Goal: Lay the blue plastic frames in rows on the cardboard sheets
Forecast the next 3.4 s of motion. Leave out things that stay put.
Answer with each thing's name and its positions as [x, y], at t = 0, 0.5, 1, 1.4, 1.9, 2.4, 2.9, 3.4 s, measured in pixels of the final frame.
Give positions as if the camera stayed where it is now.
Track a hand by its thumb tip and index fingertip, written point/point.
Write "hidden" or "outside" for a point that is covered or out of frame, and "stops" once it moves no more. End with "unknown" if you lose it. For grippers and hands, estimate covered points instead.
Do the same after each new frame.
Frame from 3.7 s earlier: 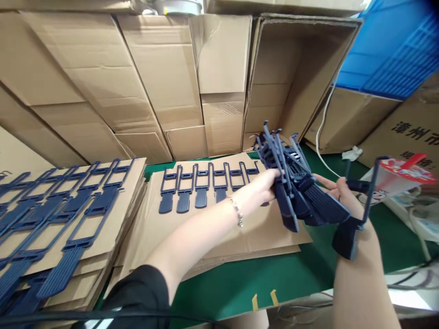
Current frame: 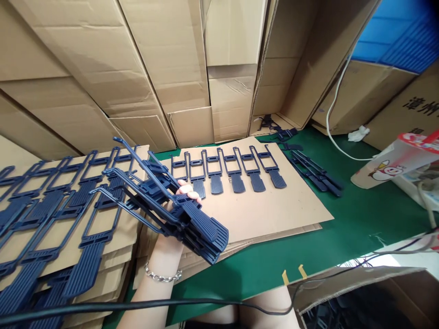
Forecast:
bunch of blue plastic frames: [171, 208] [176, 210] [183, 208] stops
blue plastic frame: hidden hidden [314, 229] [286, 217] [303, 217] [294, 213] [290, 207] [289, 208]
left hand: [184, 192]/[177, 180] [186, 194]/[181, 184] [193, 199]/[190, 190] [191, 196]/[188, 187] [192, 193]/[192, 186] stops

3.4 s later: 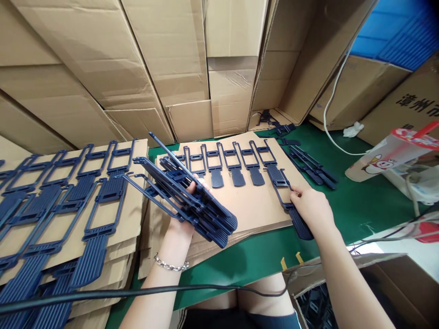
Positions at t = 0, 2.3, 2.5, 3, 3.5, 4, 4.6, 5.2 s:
blue plastic frame: hidden [257, 187] [265, 200] [276, 206] [269, 208] [268, 207] [266, 204] [267, 202]
left hand: [197, 185]/[196, 179] [206, 188]/[204, 183] stops
right hand: [296, 193]/[291, 189] [272, 213]/[264, 211] [278, 224]/[272, 224] [290, 240]/[289, 218] [276, 234]/[284, 217] [272, 237]/[282, 218] [271, 232]/[280, 218] [271, 231]/[280, 217]

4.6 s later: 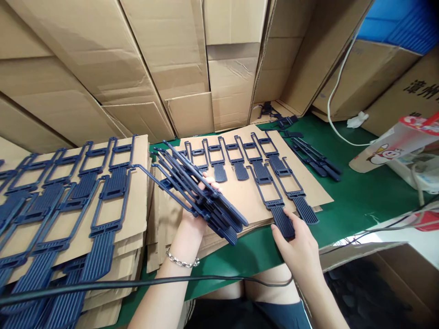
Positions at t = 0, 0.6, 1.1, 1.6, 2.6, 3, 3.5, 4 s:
blue plastic frame: hidden hidden hidden hidden [251, 196] [257, 203] [260, 207] [252, 205]
left hand: [209, 183]/[204, 177] [208, 181]/[204, 179] [210, 181]/[208, 176] [214, 185]/[213, 180] [202, 180]/[200, 173] stops
right hand: [276, 224]/[285, 210] [276, 223]/[284, 209] [283, 230]/[304, 213] [231, 234]/[231, 202] [259, 219]/[263, 202] [268, 229]/[266, 212] [272, 231]/[270, 219] [259, 232]/[264, 214]

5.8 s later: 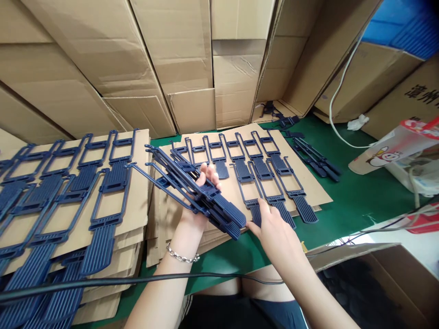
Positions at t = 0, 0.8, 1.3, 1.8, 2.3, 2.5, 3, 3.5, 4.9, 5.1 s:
bunch of blue plastic frames: [196, 191] [199, 188] [201, 189] [190, 197] [174, 196] [174, 195] [179, 192] [184, 190] [122, 243] [130, 239]
blue plastic frame: hidden hidden hidden [247, 188] [231, 205] [230, 205] [229, 198] stops
left hand: [205, 174]/[206, 167] [209, 175]/[210, 166] [220, 178]/[226, 169] [204, 178]/[208, 164] [186, 178]/[184, 164] [187, 177]/[187, 162] [188, 173]/[191, 157] [194, 174]/[199, 158] [166, 208]/[165, 213] [173, 213]/[172, 209]
right hand: [251, 222]/[261, 202] [255, 210]/[261, 196] [232, 224]/[228, 201] [256, 219]/[255, 196] [237, 234]/[237, 212] [235, 231]/[237, 211] [231, 225]/[236, 205] [231, 222]/[237, 204] [217, 250]/[206, 251] [220, 242]/[209, 243]

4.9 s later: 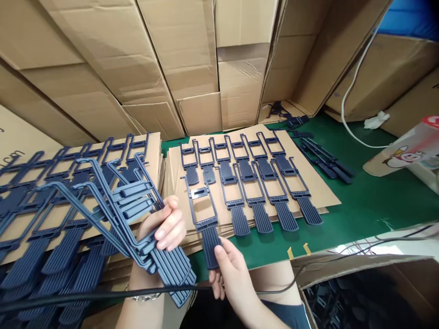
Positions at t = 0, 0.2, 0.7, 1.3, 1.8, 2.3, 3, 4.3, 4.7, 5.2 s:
bunch of blue plastic frames: [134, 228] [140, 226] [156, 211] [152, 217] [152, 220] [158, 221] [160, 220] [166, 222] [168, 222] [173, 221]
blue plastic frame: [204, 215] [210, 210] [211, 208] [209, 209] [208, 209] [211, 209] [213, 208] [211, 206] stops
left hand: [171, 202]/[169, 206] [177, 207]/[175, 203] [187, 196]/[187, 190] [180, 203]/[180, 197] [176, 205]/[178, 199] [182, 205]/[184, 198] [184, 205]/[185, 199] [186, 204]/[188, 198] [188, 201]/[190, 196] [198, 208]/[201, 196]
right hand: [216, 243]/[208, 245] [220, 237]/[211, 238] [221, 233]/[212, 234] [205, 246]/[208, 233] [205, 244]/[208, 232] [211, 244]/[211, 240] [214, 241]/[214, 243] [215, 242]/[219, 233] [213, 258]/[226, 230] [207, 283]/[209, 268]

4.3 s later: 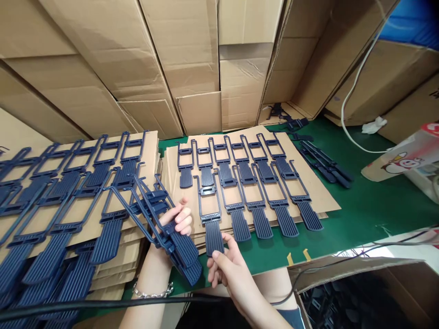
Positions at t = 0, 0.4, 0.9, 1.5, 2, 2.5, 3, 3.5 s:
bunch of blue plastic frames: [162, 227] [164, 225] [167, 220] [99, 226] [50, 262] [79, 243] [89, 239] [94, 240]
blue plastic frame: hidden hidden hidden [182, 212] [181, 222] [182, 216] [181, 221] [183, 215]
left hand: [184, 208]/[186, 201] [185, 204]/[188, 199] [197, 212]/[199, 199] [148, 206]/[161, 188] [68, 217]/[76, 190] [112, 215]/[117, 190] [124, 214]/[129, 191] [123, 215]/[129, 193]
right hand: [214, 248]/[218, 237] [211, 265]/[225, 234] [206, 294]/[207, 276] [201, 262]/[203, 277] [185, 268]/[184, 277] [186, 258]/[182, 268] [187, 269]/[180, 286] [184, 264]/[181, 275]

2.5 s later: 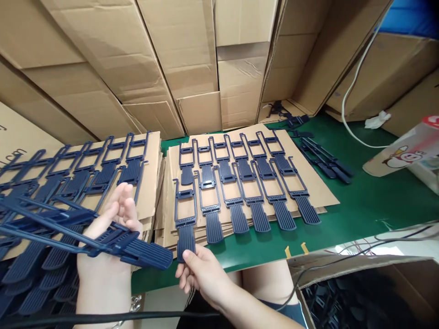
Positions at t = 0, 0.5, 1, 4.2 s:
bunch of blue plastic frames: [89, 236] [98, 233] [103, 234] [334, 149]
blue plastic frame: [185, 214] [184, 218] [186, 213] [188, 200]
left hand: [118, 208]/[122, 186] [129, 208]/[133, 187] [128, 209]/[134, 189] unknown
right hand: [186, 248]/[184, 259] [187, 258]/[181, 275] [184, 253]/[182, 265] unknown

